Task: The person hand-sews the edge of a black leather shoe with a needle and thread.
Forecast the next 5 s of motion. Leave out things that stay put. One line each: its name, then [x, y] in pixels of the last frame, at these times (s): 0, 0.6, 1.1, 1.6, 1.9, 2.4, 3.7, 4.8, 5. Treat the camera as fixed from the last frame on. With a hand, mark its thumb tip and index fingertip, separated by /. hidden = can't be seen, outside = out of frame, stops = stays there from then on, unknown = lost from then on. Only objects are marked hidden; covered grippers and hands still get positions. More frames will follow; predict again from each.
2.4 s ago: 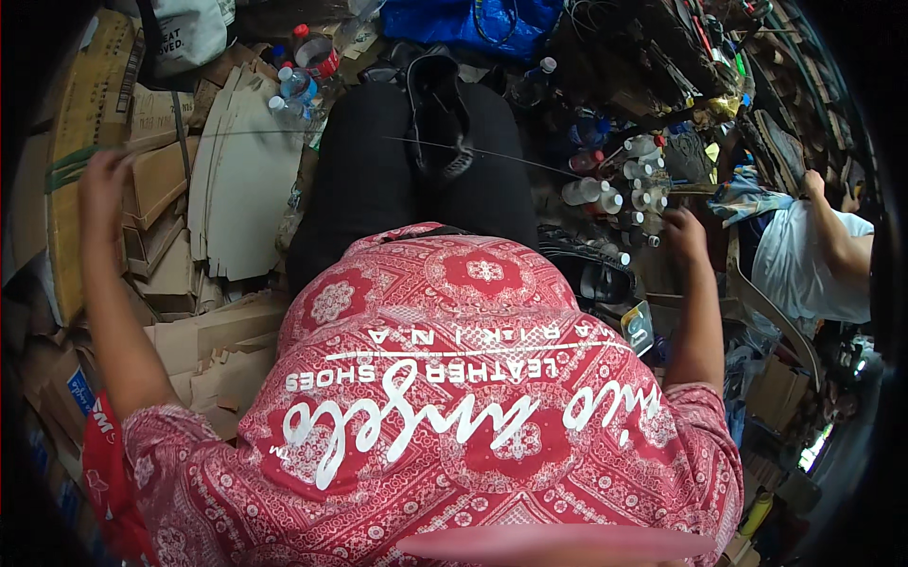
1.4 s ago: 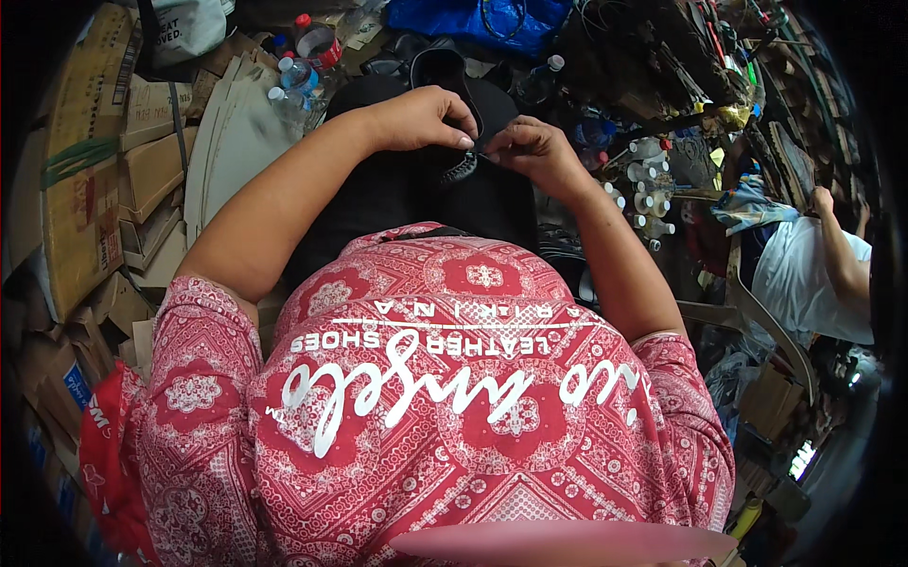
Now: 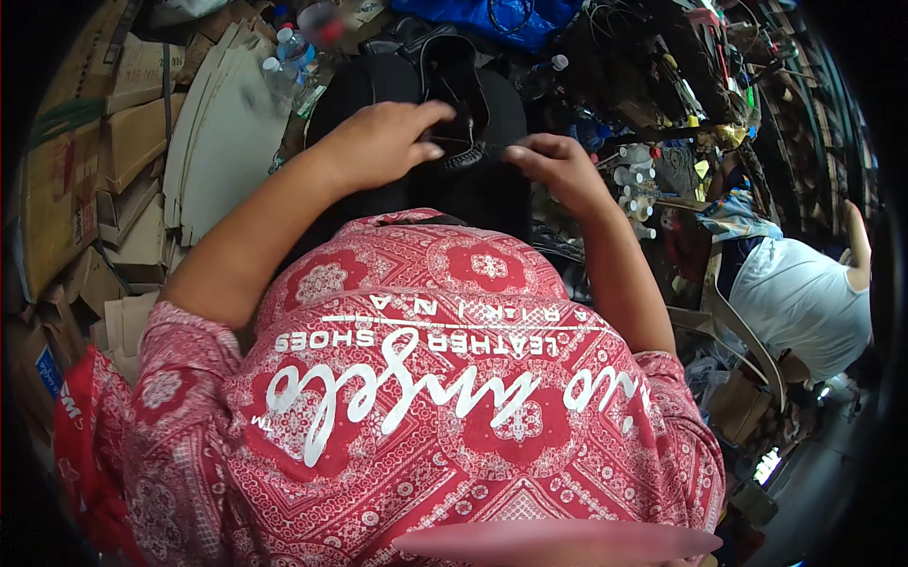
black leather shoe: [454, 102] [454, 102] [454, 102] [454, 102] [462, 100] [444, 69] [495, 82] [477, 77] [480, 81]
long dark thread: [451, 142] [442, 112] [439, 116] [429, 119] [422, 121] [422, 121] [422, 121] hidden hidden
left hand: [430, 150]/[440, 128] [360, 16]/[349, 51] [333, 35]/[334, 61] [353, 41]/[346, 23] [446, 69]/[419, 48] [398, 33]/[385, 29] [433, 110]/[443, 98] [497, 125]/[507, 110] [507, 132]/[505, 118]
right hand: [511, 155]/[508, 158] [563, 195]/[578, 203] [565, 202]/[578, 206] [529, 120]/[524, 63] [483, 128]/[492, 92] [468, 129]/[482, 91] [507, 135]/[514, 140] [508, 145]/[523, 131] [514, 152]/[517, 150]

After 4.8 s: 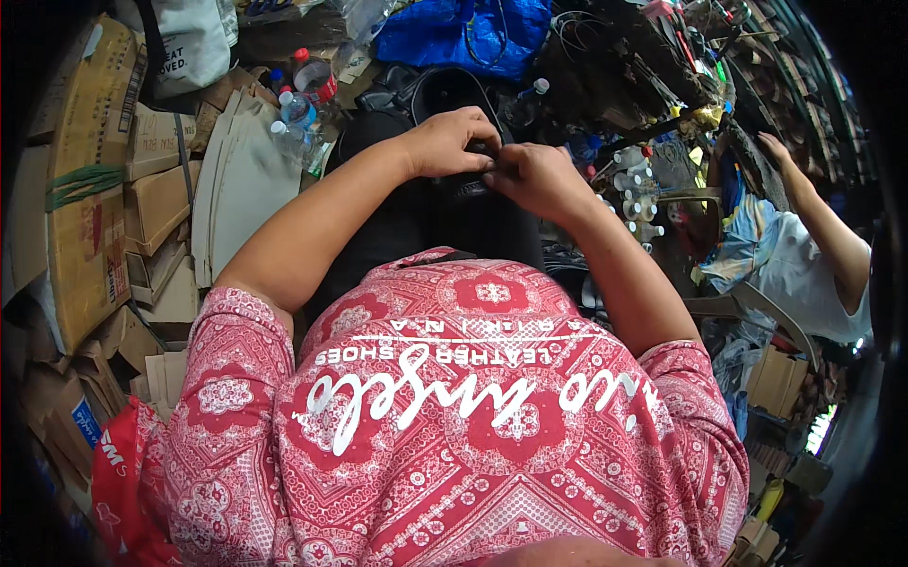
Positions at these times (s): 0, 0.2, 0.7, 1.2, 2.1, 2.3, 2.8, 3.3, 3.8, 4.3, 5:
sewing needle: hidden hidden [510, 171] [504, 176] [498, 175] [493, 175] [493, 174] [489, 178] stops
left hand: [482, 166]/[489, 150] [491, 171]/[489, 157] [489, 162]/[494, 161] [487, 164]/[494, 163] [476, 172]/[493, 163] [476, 176]/[490, 165] [368, 118]/[360, 113] [383, 150]/[406, 140] [444, 173]/[462, 166] [451, 176]/[466, 171] [456, 180]/[461, 167]
right hand: [493, 183]/[506, 167] [499, 189]/[504, 186] [532, 184]/[525, 173] [524, 184]/[515, 174] [519, 179]/[507, 175] [501, 182]/[494, 175] [511, 187]/[498, 175] [511, 200]/[495, 180] [516, 183]/[494, 175] [513, 186]/[494, 177] [501, 183]/[491, 171]

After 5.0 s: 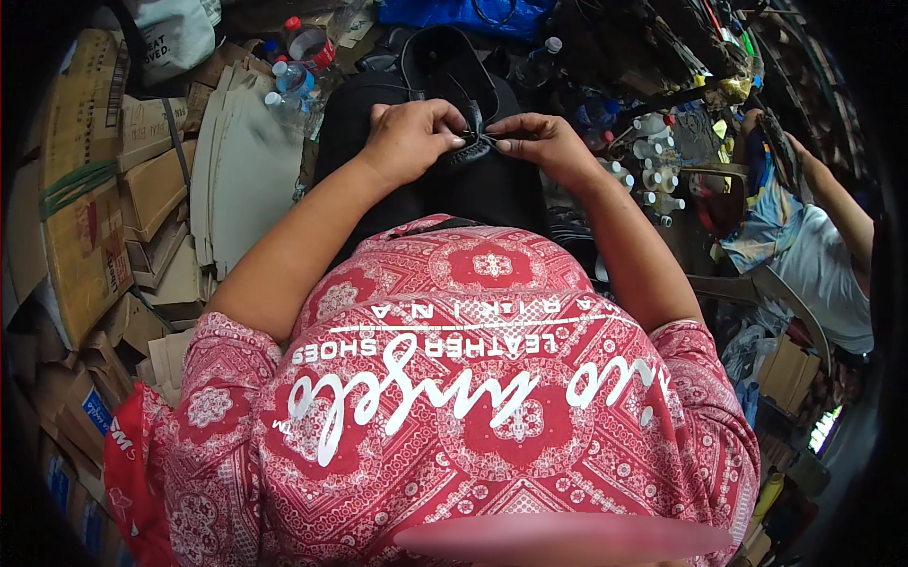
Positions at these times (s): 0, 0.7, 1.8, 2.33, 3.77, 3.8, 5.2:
sewing needle: [481, 135] [492, 139] hidden hidden [560, 142] [540, 134] [475, 142]
left hand: [451, 143]/[456, 129] [431, 141]/[432, 135] [449, 144]/[452, 138] [426, 149]/[438, 145] [361, 128]/[376, 103] [415, 128]/[435, 104] [457, 139]/[471, 125]
right hand: [500, 146]/[489, 133] [509, 146]/[510, 143] [501, 146]/[500, 138] [512, 147]/[498, 139] [595, 164]/[585, 150] [569, 146]/[556, 132] [495, 150]/[482, 147]

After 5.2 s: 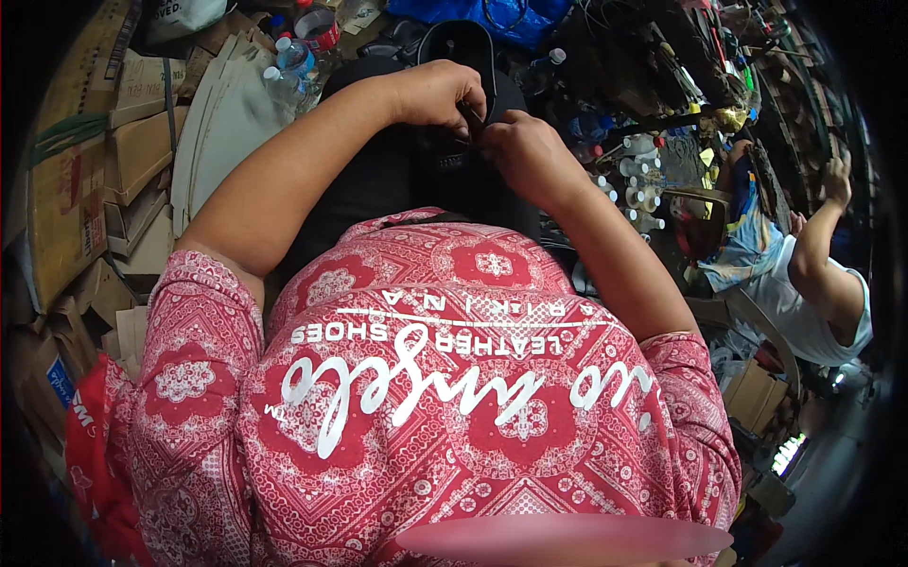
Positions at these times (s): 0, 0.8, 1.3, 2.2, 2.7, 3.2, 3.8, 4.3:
sewing needle: [477, 140] hidden hidden hidden hidden [494, 150] [492, 134] [484, 134]
long dark thread: hidden [429, 133] [443, 134] [471, 137] [480, 137] [480, 137] [473, 133] [463, 127]
left hand: [459, 136]/[474, 124] [365, 127]/[379, 97] [352, 79]/[357, 62] [299, 32]/[302, 55] [417, 95]/[432, 66] [485, 123]/[484, 101] [471, 125]/[480, 116] [461, 132]/[481, 119]
right hand: [496, 151]/[483, 146] [692, 161]/[683, 131] [537, 178]/[546, 191] [555, 211]/[561, 215] [543, 129]/[550, 114] [502, 166]/[507, 161] [521, 152]/[505, 138] [511, 142]/[498, 131]

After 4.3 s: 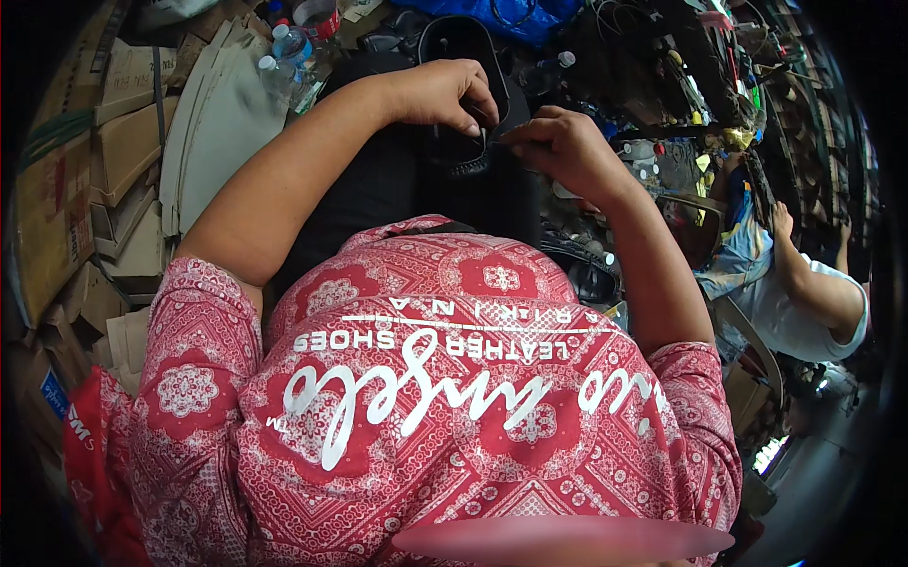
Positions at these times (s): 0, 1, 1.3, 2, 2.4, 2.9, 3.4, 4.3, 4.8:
sewing needle: [494, 140] [492, 140] [491, 145] [491, 143] [487, 143] [487, 136] [483, 141] [515, 137] [528, 142]
long dark thread: [482, 140] [465, 128] [473, 138] [487, 144] [487, 145] [483, 146] [489, 148] [515, 148] [526, 146]
left hand: [469, 137]/[491, 124] [413, 98]/[442, 86] [421, 148]/[434, 141] [441, 140]/[461, 134] [449, 140]/[462, 135] [446, 144]/[454, 129] [468, 145]/[464, 133] [457, 138]/[462, 129] [459, 138]/[462, 133]
right hand: [522, 151]/[509, 138] [516, 155]/[503, 142] [517, 176]/[498, 152] [524, 151]/[501, 142] [517, 152]/[497, 141] [507, 155]/[493, 133] [492, 148]/[494, 142] [539, 155]/[535, 142] [557, 146]/[557, 136]

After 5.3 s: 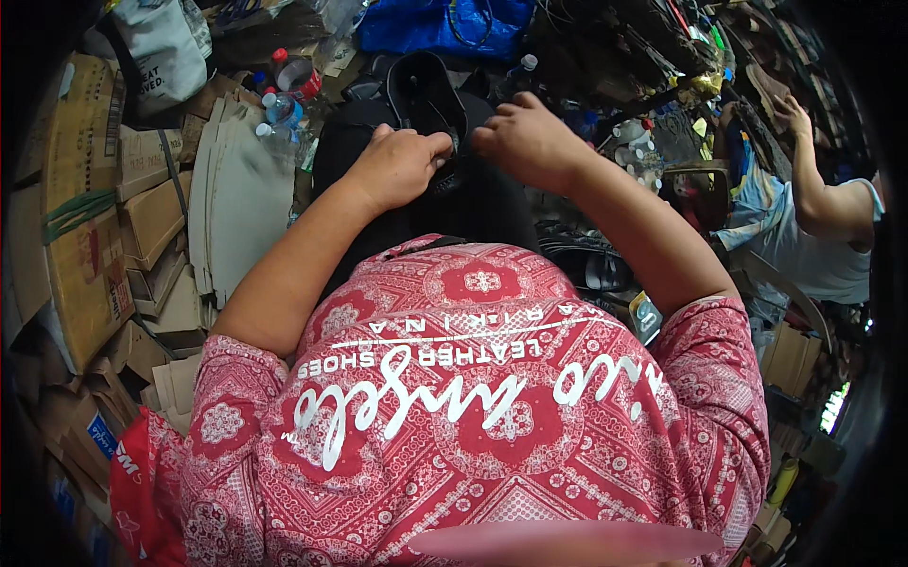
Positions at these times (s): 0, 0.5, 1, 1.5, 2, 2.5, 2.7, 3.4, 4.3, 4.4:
sewing needle: [522, 151] [535, 153] [516, 152] [496, 152] [475, 153] [466, 159] [465, 161] hidden hidden hidden
long dark thread: [463, 147] [478, 156] [466, 154] [494, 162] [474, 157] [463, 162] hidden hidden [432, 148] [433, 158]
left hand: [437, 158]/[439, 155] [322, 184]/[328, 178] [409, 190]/[403, 198] [200, 197]/[194, 189] [448, 153]/[450, 136] [447, 162]/[463, 154] [446, 165]/[464, 158] [446, 159]/[458, 137] [312, 90]/[311, 126] [313, 97]/[315, 131]
right hand: [496, 149]/[485, 140] [549, 160]/[548, 155] [490, 160]/[490, 166] [628, 210]/[623, 200] [494, 153]/[486, 145] [488, 168]/[479, 159] [492, 165]/[474, 161] [475, 163]/[469, 154] [566, 183]/[580, 192] [567, 194]/[582, 203]

